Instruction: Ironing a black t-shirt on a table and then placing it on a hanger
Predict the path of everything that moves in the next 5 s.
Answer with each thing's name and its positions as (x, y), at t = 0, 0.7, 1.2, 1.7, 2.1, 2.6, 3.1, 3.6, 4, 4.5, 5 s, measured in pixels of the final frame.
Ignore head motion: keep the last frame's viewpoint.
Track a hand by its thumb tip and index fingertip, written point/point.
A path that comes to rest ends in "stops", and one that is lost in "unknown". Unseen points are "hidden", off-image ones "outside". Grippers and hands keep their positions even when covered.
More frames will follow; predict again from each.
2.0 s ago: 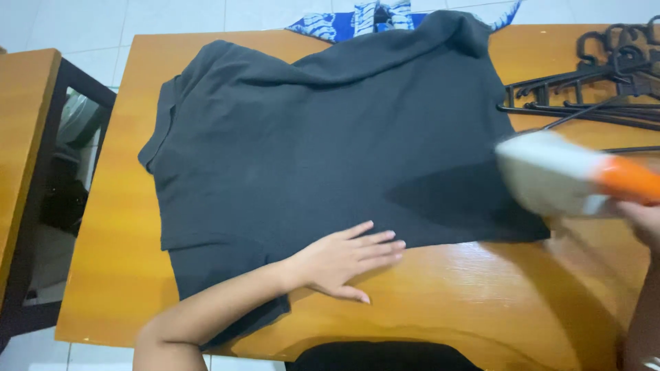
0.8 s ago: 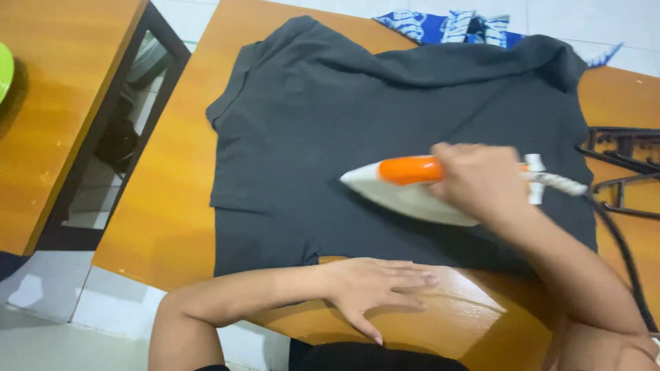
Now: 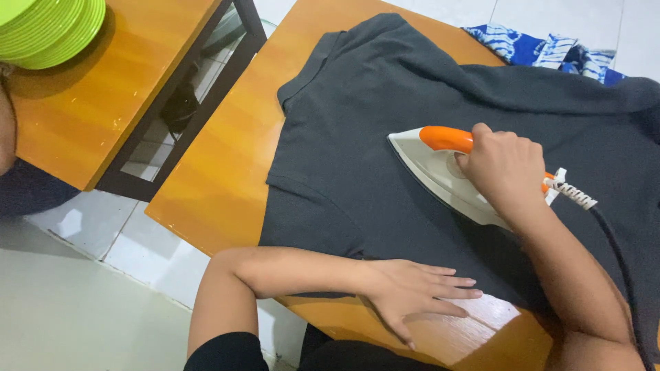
black collared t-shirt: (454, 175) (454, 175) (454, 175) (454, 175) (454, 175) (454, 175) (454, 175) (454, 175) (457, 205) (461, 200) (461, 200)
white and orange iron: (464, 170) (445, 167) (391, 152) (397, 147) (401, 157) (402, 163) (405, 159) (406, 156) (408, 185) (370, 155) (366, 162)
left hand: (410, 350)/(466, 315) (430, 329)/(475, 297) (425, 330)/(470, 303) (424, 329)/(467, 306) (422, 329)/(465, 306) (424, 330)/(465, 306) (422, 330)/(467, 305) (423, 335)/(469, 307) (428, 352)/(474, 319) (426, 337)/(467, 304) (424, 339)/(467, 306)
right hand: (466, 155)/(483, 148) (444, 156)/(462, 146) (393, 133)/(401, 129) (401, 131)/(409, 129) (402, 139)/(415, 136) (404, 146)/(416, 140) (408, 147)/(416, 140) (405, 142)/(419, 134) (396, 174)/(414, 160) (371, 135)/(377, 133) (367, 147)/(372, 143)

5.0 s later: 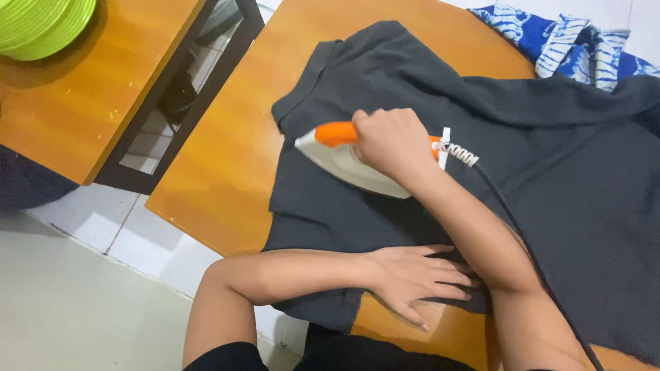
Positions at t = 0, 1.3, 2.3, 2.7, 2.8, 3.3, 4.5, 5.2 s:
white and orange iron: (366, 155) (358, 168) (354, 162) (353, 166) (355, 159) (353, 163) (374, 186) (385, 160)
left hand: (424, 331)/(467, 299) (416, 326)/(466, 298) (418, 321)/(465, 296) (419, 325)/(467, 298) (419, 323)/(466, 298) (417, 322)/(465, 297) (432, 327)/(467, 301) (446, 318)/(478, 292)
right hand: (367, 139)/(372, 136) (356, 155)/(363, 147) (352, 145)/(360, 142) (349, 150)/(358, 144) (352, 142)/(359, 141) (359, 140)/(358, 142) (361, 175)/(376, 158) (378, 149)/(389, 138)

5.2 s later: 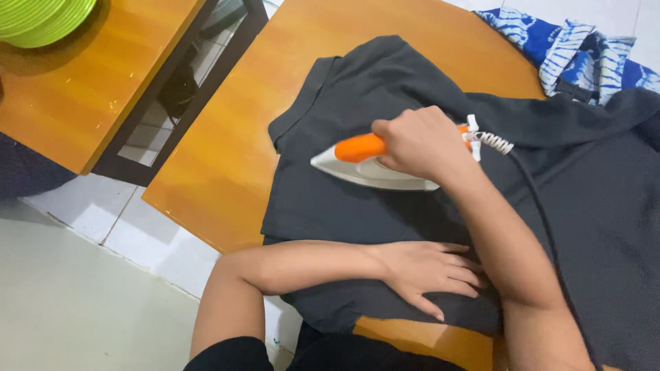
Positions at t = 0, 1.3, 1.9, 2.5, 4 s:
white and orange iron: (392, 160) (399, 113) (415, 129) (380, 137) (441, 157)
left hand: (445, 321)/(479, 297) (298, 118)/(284, 121) (293, 116)/(282, 121) (293, 111)/(288, 113) (290, 113)/(282, 114)
right hand: (385, 149)/(397, 138) (404, 98)/(407, 96) (419, 113)/(424, 108) (380, 117)/(383, 116) (435, 138)/(451, 134)

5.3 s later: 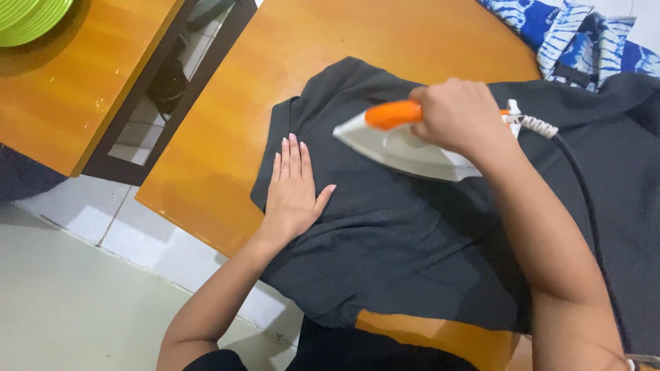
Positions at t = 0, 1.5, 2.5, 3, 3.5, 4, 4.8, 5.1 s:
black collared t-shirt: (449, 201) (465, 174) (469, 189) (491, 191) (496, 196) (496, 196) (496, 196) (506, 216)
white and orange iron: (423, 139) (454, 206) (599, 209) outside outside outside outside outside
left hand: (334, 185)/(303, 147) (320, 63)/(333, 41) (401, 139)/(386, 88) (454, 211)/(457, 164) (525, 332)/(592, 306) (526, 326)/(560, 309) (292, 142)/(258, 125) (334, 148)/(320, 136)
right hand: (416, 119)/(423, 110) (442, 202)/(454, 200) (563, 216)/(583, 203) outside outside outside (609, 243)/(626, 240) (488, 183)/(498, 165)

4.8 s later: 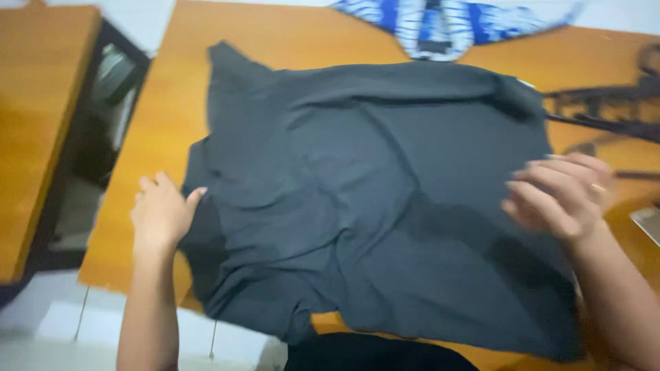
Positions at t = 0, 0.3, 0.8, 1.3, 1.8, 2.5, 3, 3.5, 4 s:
black collared t-shirt: (382, 201) (399, 201) (386, 205) (441, 213) (445, 210) (446, 212) (446, 209) (440, 205) (446, 194)
black plastic hanger: (624, 155) (624, 155) (624, 155) (624, 155) outside outside (610, 173) (552, 135) (539, 142)
left hand: (205, 192)/(168, 187) (240, 186)/(229, 178) (292, 196)/(266, 148) (396, 99)/(404, 89) (454, 97)/(454, 127) (443, 87)/(447, 114) (397, 57)/(392, 57) (463, 138)/(482, 109) (463, 168)/(458, 154)
right hand: (500, 196)/(513, 188) (360, 180)/(363, 160) (332, 188)/(316, 163) (519, 137)/(514, 105) (649, 108)/outside outside (634, 124)/(619, 110) (546, 106)/(539, 107) (598, 83)/(585, 103)

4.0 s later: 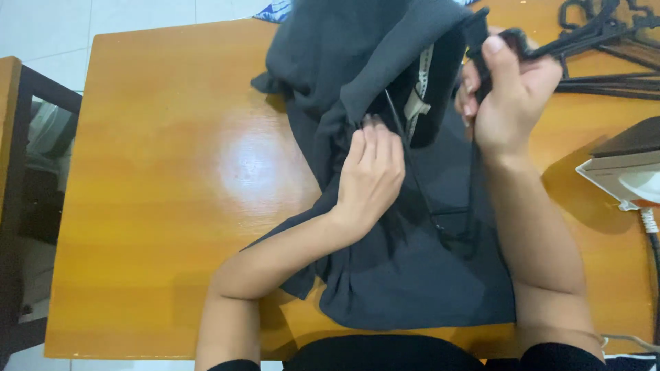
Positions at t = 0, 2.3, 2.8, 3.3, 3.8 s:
black collared t-shirt: (397, 175) (238, 175) (282, 68) (306, 10) (304, 4)
black plastic hanger: (454, 108) hidden hidden (370, 26) (359, 27)
left hand: (396, 150)/(390, 137) outside unknown

